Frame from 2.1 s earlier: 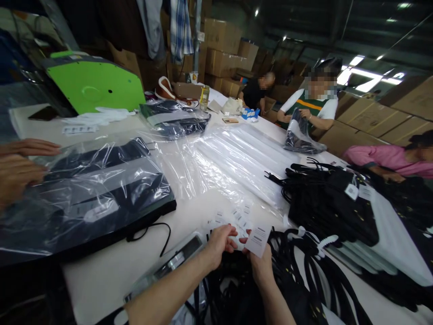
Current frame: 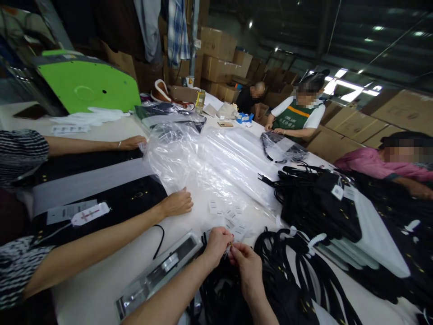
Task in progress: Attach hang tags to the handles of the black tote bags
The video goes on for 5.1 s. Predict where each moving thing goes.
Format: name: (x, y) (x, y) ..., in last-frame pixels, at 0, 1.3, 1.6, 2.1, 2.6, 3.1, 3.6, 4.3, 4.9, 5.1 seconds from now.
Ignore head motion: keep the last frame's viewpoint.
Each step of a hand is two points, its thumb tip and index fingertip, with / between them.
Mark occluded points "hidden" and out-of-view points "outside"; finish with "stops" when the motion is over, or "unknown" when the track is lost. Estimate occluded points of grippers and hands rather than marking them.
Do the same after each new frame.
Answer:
white rectangular barcode hang tag: (230, 250) (251, 255) (248, 251) (252, 256) (247, 257) (246, 253) (248, 251) (248, 255) (248, 262) (248, 264)
left hand: (234, 231)/(232, 240) (243, 249)/(253, 257) (249, 242)/(256, 253) (249, 252)/(253, 259) (247, 252)/(247, 264) (244, 259)/(242, 269) (248, 256)/(249, 260) (249, 251)/(249, 260) (246, 263)/(242, 271) (244, 264)/(243, 273)
right hand: (232, 247)/(233, 246) (260, 255)/(263, 261) (259, 252)/(263, 258) (256, 248)/(257, 254) (250, 255)/(246, 255) (254, 249)/(252, 251) (254, 247)/(253, 251) (255, 250)/(252, 247) (259, 243)/(259, 247) (265, 240)/(267, 246)

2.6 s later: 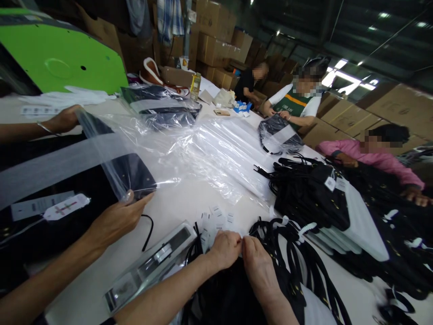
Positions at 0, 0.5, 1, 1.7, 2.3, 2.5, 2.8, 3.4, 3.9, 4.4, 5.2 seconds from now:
white rectangular barcode hang tag: (242, 246) (240, 243) (243, 241) (243, 245) (242, 251) (242, 254) (241, 253) (243, 250) (241, 253) (243, 259) (240, 261)
thin beige tag string: hidden hidden hidden hidden hidden (253, 241) (265, 240) (267, 242) (270, 252) (265, 257) (262, 255)
left hand: (241, 242)/(241, 253) (238, 248)/(237, 258) (243, 246)/(243, 249) (243, 241)/(244, 249) (240, 252)/(236, 260) (238, 254)/(237, 262) (237, 254)/(237, 262) (236, 247)/(235, 255) (235, 251)/(234, 259) (236, 259)/(234, 267) (234, 262)/(232, 270)
right hand: (245, 245)/(240, 245) (248, 239)/(246, 240) (248, 237)/(247, 241) (249, 240)/(246, 237) (253, 233)/(253, 236) (259, 230)/(261, 236) (282, 232)/(284, 238) (281, 242)/(280, 236) (287, 252)/(286, 251) (287, 268)/(282, 261) (276, 276)/(268, 260)

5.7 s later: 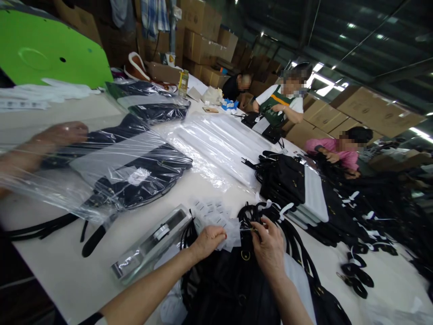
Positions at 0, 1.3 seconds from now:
right hand: (256, 231)/(252, 224) (253, 234)/(252, 236)

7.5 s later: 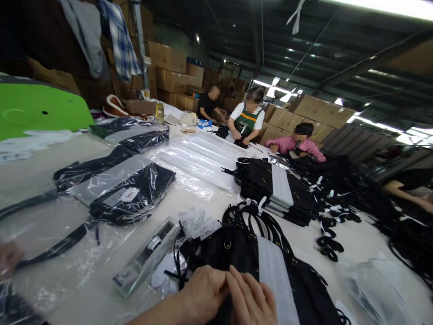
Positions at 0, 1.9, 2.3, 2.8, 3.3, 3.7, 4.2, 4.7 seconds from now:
white rectangular barcode hang tag: hidden hidden (272, 253) (285, 286) (278, 281) (259, 262) (259, 268) (259, 269)
left hand: (231, 286)/(230, 304) (253, 233)/(244, 231) (249, 229)/(251, 230) (247, 230)/(247, 236) (251, 239)/(255, 244) (259, 241)/(257, 245) (257, 250)/(259, 254) (254, 249)/(257, 256)

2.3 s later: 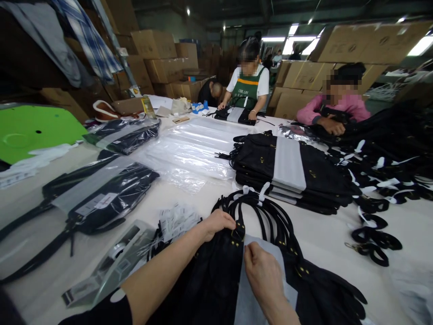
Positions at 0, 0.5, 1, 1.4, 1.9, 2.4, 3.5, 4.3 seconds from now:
white rectangular barcode hang tag: (260, 262) (272, 315) (259, 307) (237, 276) (238, 283) (238, 285) (237, 284) (233, 283)
left hand: (233, 227)/(238, 228) (227, 230)/(228, 238) (229, 243)/(234, 249) (239, 246)/(237, 251) (238, 257)/(241, 263) (235, 255)/(239, 264) (243, 254)/(244, 260) (236, 252)/(240, 257)
right hand: (249, 245)/(245, 256) (249, 263)/(246, 251) (255, 285)/(252, 272) (251, 273)/(248, 262) (247, 261)/(251, 261) (247, 259)/(247, 267) (247, 253)/(247, 264) (245, 252)/(244, 257)

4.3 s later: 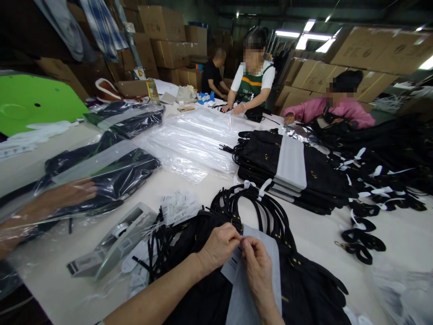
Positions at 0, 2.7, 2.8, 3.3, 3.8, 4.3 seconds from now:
white rectangular barcode hang tag: (232, 266) (230, 251) (231, 255) (224, 254) hidden hidden
left hand: (236, 239)/(240, 244) (227, 241)/(234, 238) (225, 242)/(233, 236) (222, 233)/(231, 225) (234, 246)/(241, 227) (236, 247)/(245, 228)
right hand: (246, 240)/(243, 244) (238, 241)/(236, 238) (237, 244)/(238, 237) (222, 276)/(215, 258) (272, 315)/(264, 312) outside

